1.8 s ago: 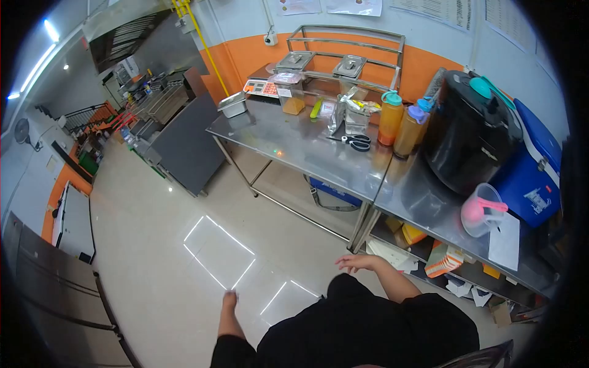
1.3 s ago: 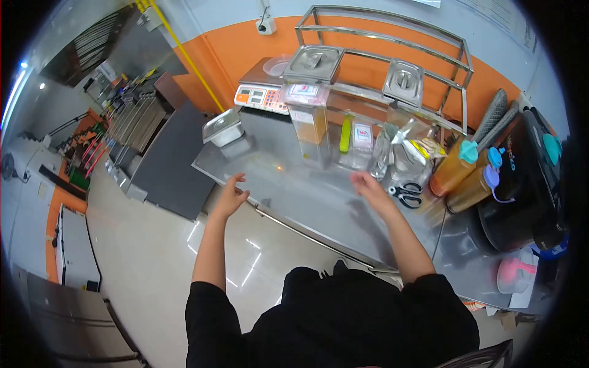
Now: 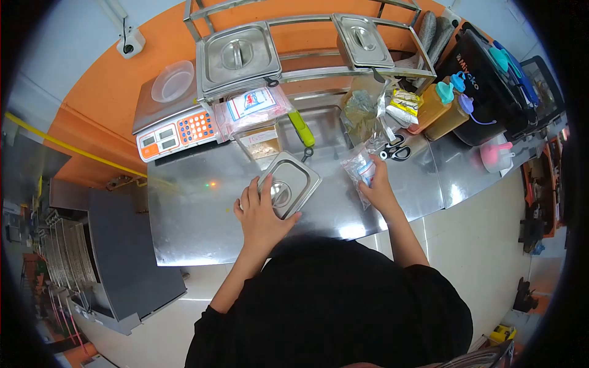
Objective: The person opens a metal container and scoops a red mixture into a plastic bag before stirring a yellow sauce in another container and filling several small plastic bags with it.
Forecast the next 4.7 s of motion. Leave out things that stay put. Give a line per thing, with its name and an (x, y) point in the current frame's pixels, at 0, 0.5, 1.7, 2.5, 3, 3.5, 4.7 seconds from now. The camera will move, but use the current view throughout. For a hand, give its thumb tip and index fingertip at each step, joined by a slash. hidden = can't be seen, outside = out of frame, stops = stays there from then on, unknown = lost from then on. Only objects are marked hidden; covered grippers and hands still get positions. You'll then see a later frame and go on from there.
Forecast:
steel pan of red mixture: (288, 187) (279, 192) (279, 192) (279, 192) (279, 192) (279, 192) (256, 221)
small steel lid: (287, 186) (208, 204) (220, 174) stops
labelled pack of plastic bags: (361, 169) (356, 176) (353, 213) (239, 269) (222, 260) (215, 229) (202, 213)
stack of clear zip bags: hidden hidden hidden hidden hidden (329, 188) (359, 192)
left hand: (294, 216)/(267, 177) (191, 206)/(212, 198) (362, 228)/(360, 169) (237, 295)/(246, 266) (212, 288)/(228, 268) (204, 252)/(211, 228) (231, 235)/(234, 228)
right hand: (362, 182)/(373, 155) (357, 189)/(366, 158) (369, 211)/(362, 206) (227, 264)/(223, 253) (204, 239)/(206, 238) (345, 169)/(337, 164) (265, 36)/(261, 43)

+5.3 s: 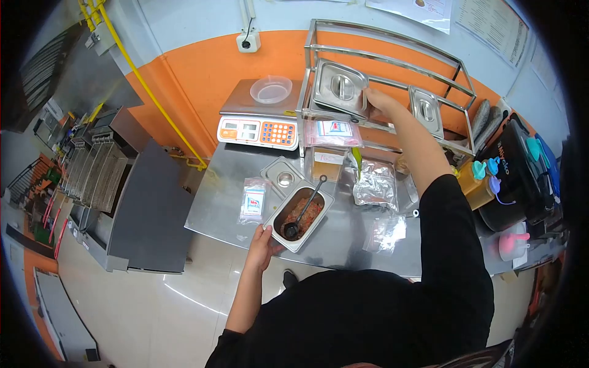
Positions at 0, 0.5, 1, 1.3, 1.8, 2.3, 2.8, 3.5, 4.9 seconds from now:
steel pan of red mixture: (299, 217) (300, 215) (305, 213) (304, 214) (285, 211) (285, 204) stops
steel pan of yellow sauce: (424, 115) (424, 115) (425, 115) (425, 114) (449, 116) (370, 220) (333, 218) (341, 213) (345, 210)
small steel lid: (426, 111) (426, 111) (427, 112) (427, 112) (455, 112) (377, 215) (350, 213) (444, 231) (435, 237)
long black serving spoon: hidden hidden hidden hidden hidden (389, 258) (334, 242) (339, 222) (356, 231)
left hand: (270, 226)/(274, 223) (269, 226)/(274, 224) (269, 221)/(275, 219) (268, 221)/(273, 219) (257, 233)/(261, 233) (261, 223)/(266, 222) (239, 224)/(226, 219) (328, 255)/(342, 247) (339, 258)/(344, 241)
right hand: (363, 87)/(359, 98) (422, 93)/(434, 89) (434, 109)/(430, 115) (434, 106)/(435, 115) (466, 101)/(462, 102) (386, 202)/(389, 198) (358, 201)/(353, 205) (443, 239)/(446, 238) (354, 245)/(354, 228)

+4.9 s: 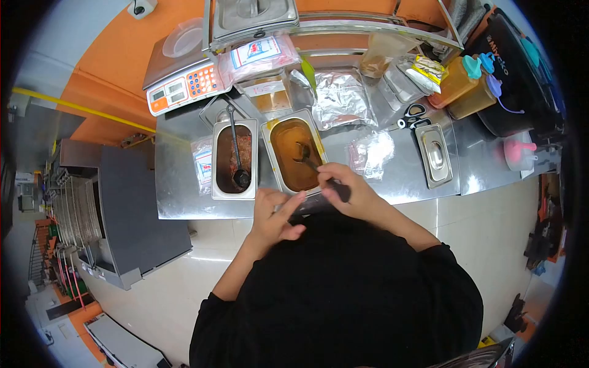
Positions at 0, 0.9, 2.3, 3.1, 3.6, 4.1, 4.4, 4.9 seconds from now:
long black serving spoon: (322, 173) (332, 157) (304, 149) (305, 164) (313, 167) (301, 146) (306, 157) (328, 151)
left hand: (305, 218)/(304, 199) (296, 202)/(300, 200) (290, 198)/(301, 201) stops
right hand: (322, 195)/(316, 174) (360, 138)/(352, 120) (306, 148)/(299, 142) (306, 168)/(296, 161) (316, 173)/(308, 167) (303, 145)/(296, 139) (310, 166)/(304, 160) (359, 123)/(350, 121)

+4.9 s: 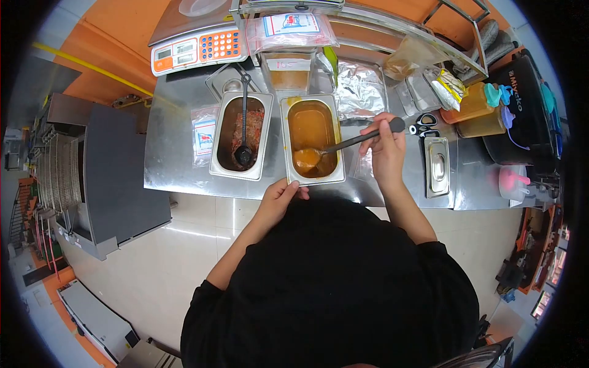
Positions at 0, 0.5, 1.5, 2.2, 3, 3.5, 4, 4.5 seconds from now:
steel pan of yellow sauce: (312, 140) (312, 138) (337, 130) stops
long black serving spoon: (348, 144) (328, 172) (355, 184) (355, 184) (355, 184) (355, 184) (355, 184) (340, 135)
small clear zip bag: hidden hidden (388, 142) (347, 163) (344, 165) (331, 199) (219, 147) (196, 163)
left hand: (296, 181)/(305, 189) (291, 180)/(301, 186) (377, 158)/(373, 147) (345, 166)/(329, 168) (358, 197)/(359, 139) (343, 206)/(336, 181) (247, 152)/(232, 120) (222, 157)/(198, 142)
right hand: (386, 122)/(376, 118) (337, 177)/(324, 151) (401, 141)/(400, 138) (354, 164)/(361, 161) (370, 178)/(361, 178) (358, 200)/(345, 198) (371, 190)/(355, 171) (353, 124)/(340, 114)

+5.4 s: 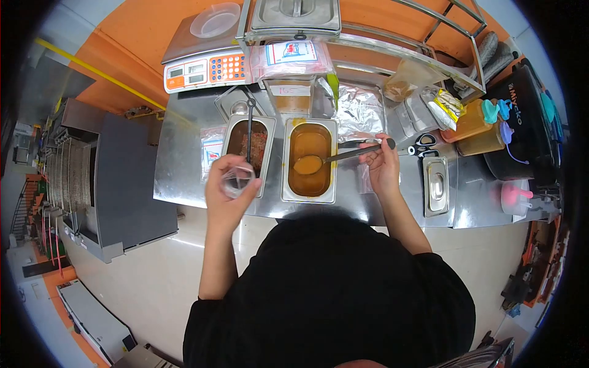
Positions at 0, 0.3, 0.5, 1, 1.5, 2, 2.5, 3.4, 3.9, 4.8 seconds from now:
long black serving spoon: (345, 155) (359, 143) (368, 131) (377, 124) (382, 136) (368, 179) (374, 128) (342, 134) stops
small clear zip bag: (237, 179) (277, 168) (292, 160) (306, 147) (304, 146) (298, 148) (281, 164) (339, 176) (356, 211) (410, 261)
left hand: (259, 182)/(240, 157) (295, 174)/(280, 140) (307, 165)/(291, 131) (326, 150)/(291, 110) (325, 153)/(289, 111) (318, 156)/(284, 111) (281, 172)/(265, 126) (314, 196)/(310, 195) (331, 218)/(344, 213) (287, 204)/(289, 212)
right hand: (387, 140)/(378, 135) (412, 134)/(404, 125) (430, 125)/(421, 113) (467, 132)/(458, 108) (495, 174)/(495, 138) (460, 266)/(475, 240) (441, 150)/(439, 136) (338, 190)/(349, 185) (362, 215)/(367, 214) (457, 236)/(460, 233)

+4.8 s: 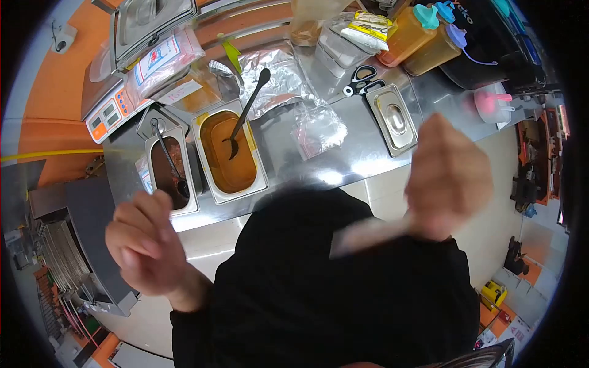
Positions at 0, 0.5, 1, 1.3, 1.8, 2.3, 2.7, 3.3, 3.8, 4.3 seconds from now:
long black serving spoon: (247, 110) (247, 110) (247, 110) (247, 110) (247, 110) (247, 110) (247, 110) (236, 126) (262, 124) (262, 111)
small clear zip bag: (368, 236) (359, 100) stops
small clear zip bag: hidden hidden (316, 173) (305, 181) (301, 167) (294, 175) (278, 174) (129, 230) (122, 243) (158, 203)
left hand: (126, 259)/(150, 256) (132, 203)/(150, 203) (299, 183)/(301, 170) (299, 191)/(300, 194) (301, 179)/(293, 177) (303, 185)/(294, 156) (304, 201)/(287, 153) (143, 228)/(121, 209) (131, 231)/(116, 227) (176, 195)/(157, 188)
right hand: (403, 213)/(412, 202) (319, 136)/(321, 129) (324, 167)/(317, 167) (313, 166)/(308, 166) (301, 178)/(309, 172) (307, 170)/(315, 168) (308, 187)/(293, 182) (237, 100)/(228, 97) (292, 81)/(283, 84) (310, 78)/(303, 75)

